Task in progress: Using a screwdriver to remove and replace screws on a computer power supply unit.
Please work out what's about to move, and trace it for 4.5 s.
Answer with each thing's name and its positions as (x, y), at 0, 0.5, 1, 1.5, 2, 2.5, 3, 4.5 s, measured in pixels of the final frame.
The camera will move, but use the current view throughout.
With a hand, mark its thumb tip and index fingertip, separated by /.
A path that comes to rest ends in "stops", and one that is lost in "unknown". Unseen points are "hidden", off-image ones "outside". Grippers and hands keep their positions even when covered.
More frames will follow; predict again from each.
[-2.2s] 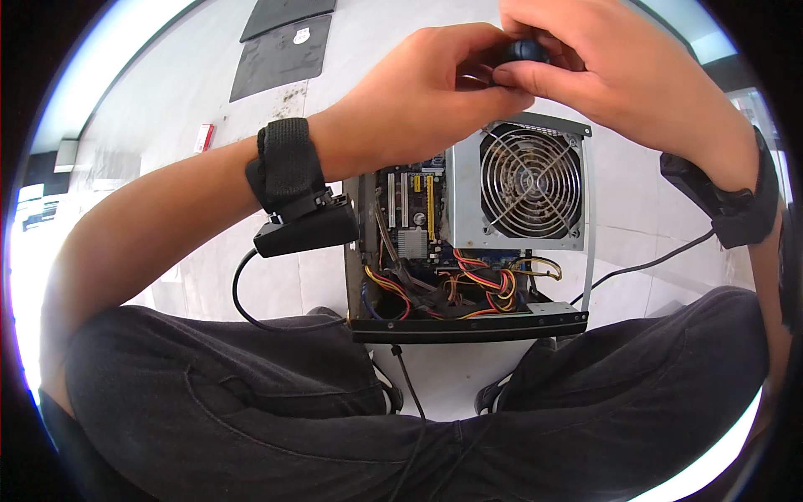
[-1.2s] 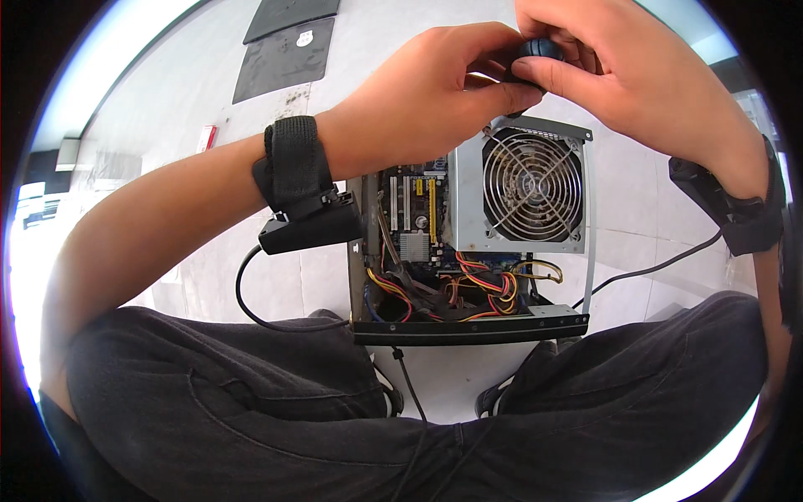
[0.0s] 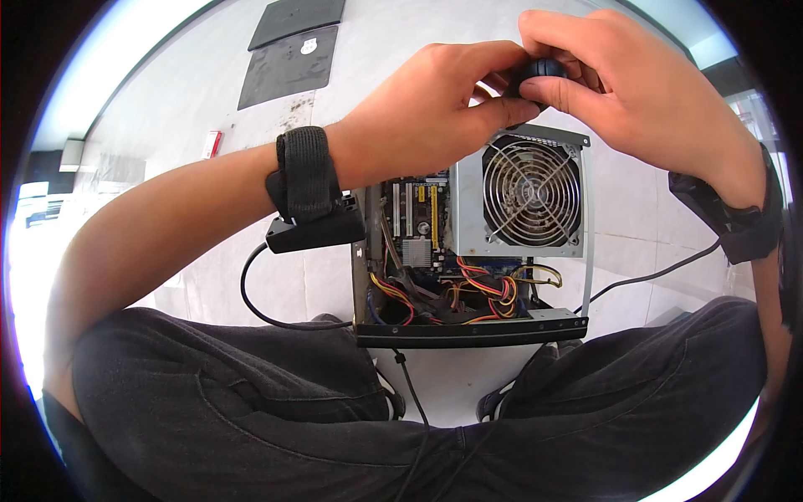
blue and black screwdriver: (537, 75) (535, 82) (535, 80) (524, 69) (518, 83) (518, 87) (509, 79) (505, 86)
left hand: (518, 111)/(534, 73) (519, 117)/(536, 75) (527, 111)/(535, 83) (519, 104)/(525, 75) (503, 118)/(514, 89) (516, 125)/(511, 83) (520, 111)/(518, 58) (504, 125)/(489, 88)
right hand: (553, 104)/(567, 92) (545, 95)/(557, 71) (543, 106)/(558, 90) (531, 95)/(544, 77) (502, 86)/(531, 64) (499, 79)/(541, 62) (523, 88)/(531, 70) (503, 61)/(507, 43)

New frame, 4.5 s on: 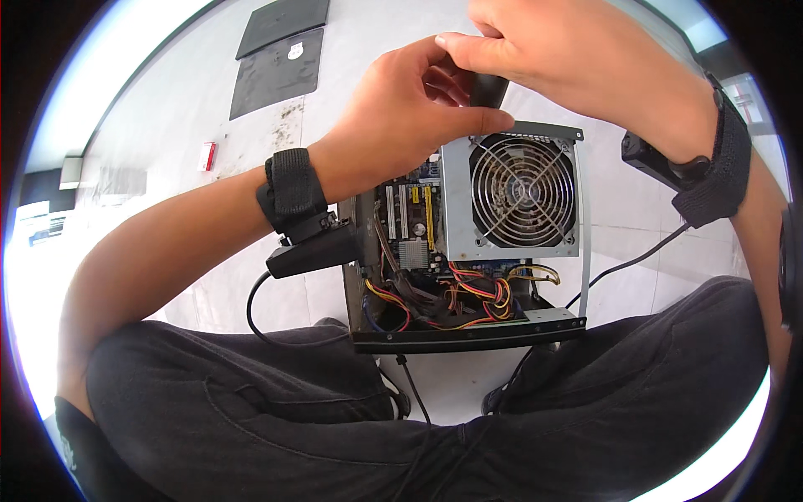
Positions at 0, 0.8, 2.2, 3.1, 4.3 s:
blue and black screwdriver: (488, 85) (469, 99) (473, 85) (398, 43) (416, 43)
left hand: (490, 126)/(473, 87) (470, 144)/(467, 113) (460, 136)/(473, 108) (421, 96)/(428, 73) (428, 100)/(432, 77)
right hand: (483, 59)/(487, 39) (479, 75)/(474, 56) (520, 93)/(553, 94) (543, 176)/(516, 143) (540, 171)/(494, 139)

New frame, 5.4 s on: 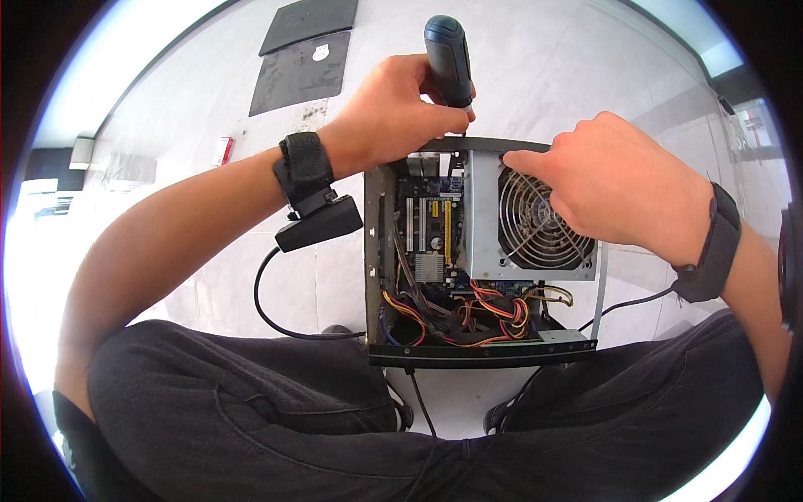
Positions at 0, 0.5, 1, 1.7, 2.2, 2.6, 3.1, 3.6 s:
blue and black screwdriver: (449, 65) (281, 40) (283, 215) (201, 166) (195, 169) (199, 166) (204, 162) (204, 161)
left hand: (458, 120)/(462, 101) (301, 76)/(300, 75) (253, 231)/(271, 221) (189, 193)/(195, 198) (184, 199)/(189, 204) (188, 194)/(193, 200) (192, 189)/(196, 196) (188, 187)/(195, 188)
right hand: (568, 189)/(527, 157) (567, 200)/(532, 165) (560, 204)/(536, 168) (560, 203)/(540, 167) (555, 206)/(541, 169) (553, 206)/(539, 168) (553, 205)/(534, 167) (579, 181)/(542, 165)

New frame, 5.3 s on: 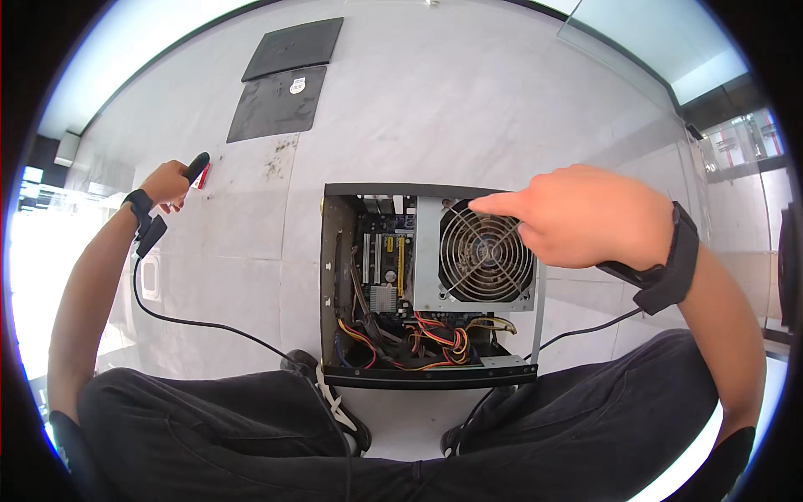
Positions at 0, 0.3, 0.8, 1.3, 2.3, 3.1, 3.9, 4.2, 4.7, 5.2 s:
blue and black screwdriver: (194, 169) (198, 168) (208, 167) (217, 147) (469, 228) (494, 173) (534, 166) (537, 167) stops
left hand: (174, 195)/(186, 184) (178, 193)/(190, 182) (187, 190)/(201, 182) (197, 173)/(212, 160) (451, 289)/(461, 254) (429, 214)/(435, 201) (442, 204)/(434, 201) (429, 200)/(422, 197) (434, 200)/(424, 195) (445, 219)/(444, 213)
right hand: (537, 226)/(491, 206) (515, 226)/(459, 201) (520, 233)/(462, 205) (533, 234)/(460, 206) (479, 245)/(457, 195) (511, 169)/(523, 154) (543, 163)/(558, 157) stops

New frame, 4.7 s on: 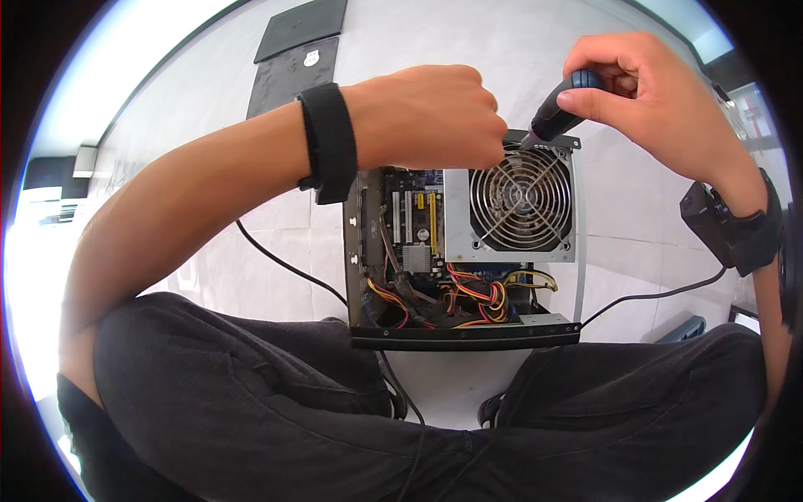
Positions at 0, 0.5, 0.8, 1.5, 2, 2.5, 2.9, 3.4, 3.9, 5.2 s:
blue and black screwdriver: (562, 107) (566, 105) (566, 110) (561, 111) (539, 174) (509, 205) (506, 200) (508, 218) (516, 229) (542, 245)
left hand: (459, 147)/(448, 141) (472, 165)/(471, 158) (474, 251)/(467, 243) (474, 243)/(468, 232) (476, 247)/(467, 233) (474, 197)/(466, 189) (488, 187)/(478, 180) (491, 194)/(486, 187) (486, 267)/(490, 234) (502, 280)/(525, 230)
right hand: (569, 102)/(584, 93) (572, 98)/(587, 93) (571, 111)/(593, 110) (567, 118)/(592, 116) (550, 178)/(557, 146) (514, 224)/(522, 191) (512, 220)/(522, 191) (521, 229)/(522, 197) (536, 263)/(528, 228) (543, 277)/(539, 237)

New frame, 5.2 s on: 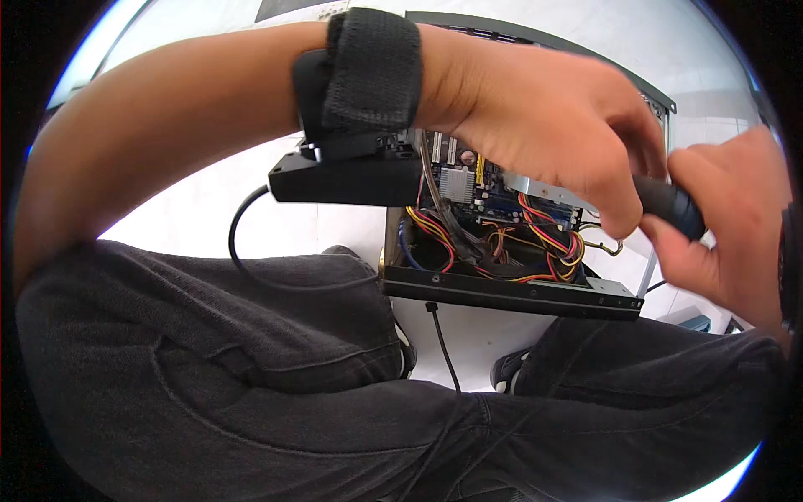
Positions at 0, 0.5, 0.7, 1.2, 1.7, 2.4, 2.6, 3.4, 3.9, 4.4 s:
blue and black screwdriver: (660, 205) (653, 187) (650, 175) (655, 190) (637, 156) (658, 184) (657, 187) (650, 111) (538, 142) (547, 171)
left hand: (619, 234)/(628, 180) (622, 219)/(628, 158) (626, 199)/(631, 141) (632, 200)/(640, 177) (601, 195)/(645, 130) (621, 202)/(659, 161) (621, 201)/(652, 167) (664, 135)/(679, 124) (531, 157)/(548, 147) (538, 182)/(549, 171)
right hand: (650, 242)/(663, 195) (654, 235)/(671, 188) (649, 231)/(666, 182) (657, 247)/(674, 191) (670, 212)/(679, 167) (696, 211)/(690, 172) (700, 219)/(699, 178) (673, 121)/(681, 110) (622, 196)/(604, 154) (601, 189)/(596, 154)

